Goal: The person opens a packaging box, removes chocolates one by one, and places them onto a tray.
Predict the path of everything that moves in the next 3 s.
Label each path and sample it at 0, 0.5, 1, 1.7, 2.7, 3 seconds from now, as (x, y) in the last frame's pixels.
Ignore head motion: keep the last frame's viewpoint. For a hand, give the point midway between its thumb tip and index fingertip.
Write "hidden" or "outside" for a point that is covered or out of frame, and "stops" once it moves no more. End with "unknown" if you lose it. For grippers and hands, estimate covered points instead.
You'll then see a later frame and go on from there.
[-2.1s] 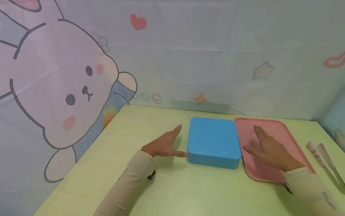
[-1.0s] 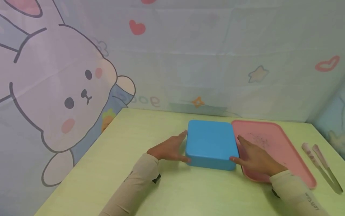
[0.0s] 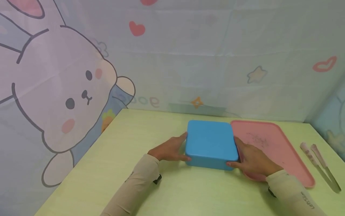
blue square box lid: (211, 140) (212, 138) (212, 134) (214, 128) (206, 130) (203, 131)
left hand: (188, 142) (187, 141) (187, 137) (187, 127) (179, 125) (176, 128)
right hand: (226, 146) (226, 144) (227, 141) (236, 129) (225, 126) (222, 127)

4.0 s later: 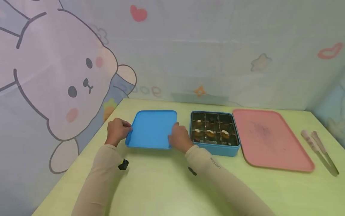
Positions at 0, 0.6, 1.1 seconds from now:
blue square box lid: (153, 129) (155, 136) (155, 138)
right hand: (172, 128) (169, 139) (168, 138)

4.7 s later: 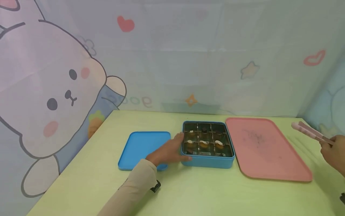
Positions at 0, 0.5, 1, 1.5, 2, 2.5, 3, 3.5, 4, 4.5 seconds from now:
pink-tipped metal tongs: (319, 136) (265, 129) (229, 140) (219, 140) (214, 144) (209, 145) (207, 145) (207, 146) (210, 143) (220, 130)
right hand: (315, 140) (267, 132) (233, 140) (223, 140) (216, 140) (209, 141) (206, 142) (206, 142) (209, 139) (221, 127)

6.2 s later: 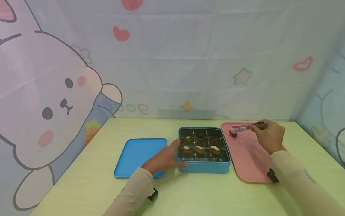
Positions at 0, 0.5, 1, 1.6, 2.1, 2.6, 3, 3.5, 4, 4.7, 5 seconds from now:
pink-tipped metal tongs: (249, 127) (245, 128) (243, 128) (244, 122) (230, 120) (209, 126) (204, 132) (198, 138) (196, 139) (196, 138) (199, 136)
right hand: (245, 124) (241, 124) (240, 124) (241, 119) (228, 117) (209, 123) (203, 129) (197, 135) (193, 136) (194, 134) (199, 132)

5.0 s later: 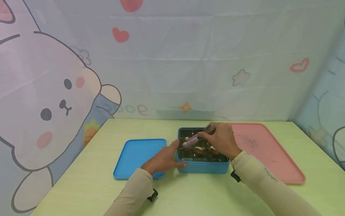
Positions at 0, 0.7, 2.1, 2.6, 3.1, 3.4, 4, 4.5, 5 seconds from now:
pink-tipped metal tongs: (198, 137) (209, 131) (262, 129) (264, 131) (265, 131) (264, 125) (222, 120) (200, 128) (196, 131)
white oval chocolate: (185, 145) (189, 139) (237, 131) (242, 134) stops
right hand: (198, 133) (210, 127) (262, 126) (263, 129) (263, 128) (262, 123) (221, 117) (200, 125) (194, 130)

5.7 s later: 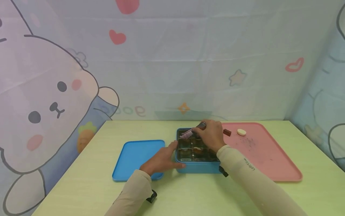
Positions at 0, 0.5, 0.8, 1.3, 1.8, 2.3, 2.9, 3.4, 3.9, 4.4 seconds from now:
pink-tipped metal tongs: (194, 131) (195, 124) (205, 119) (253, 115) (275, 129) (273, 130) (270, 123) (248, 123) (218, 145) (213, 149)
small white chocolate: hidden (186, 133) (192, 129) (235, 122) (259, 134) stops
right hand: (193, 127) (195, 121) (206, 116) (250, 112) (270, 125) (268, 127) (267, 120) (247, 120) (220, 141) (212, 145)

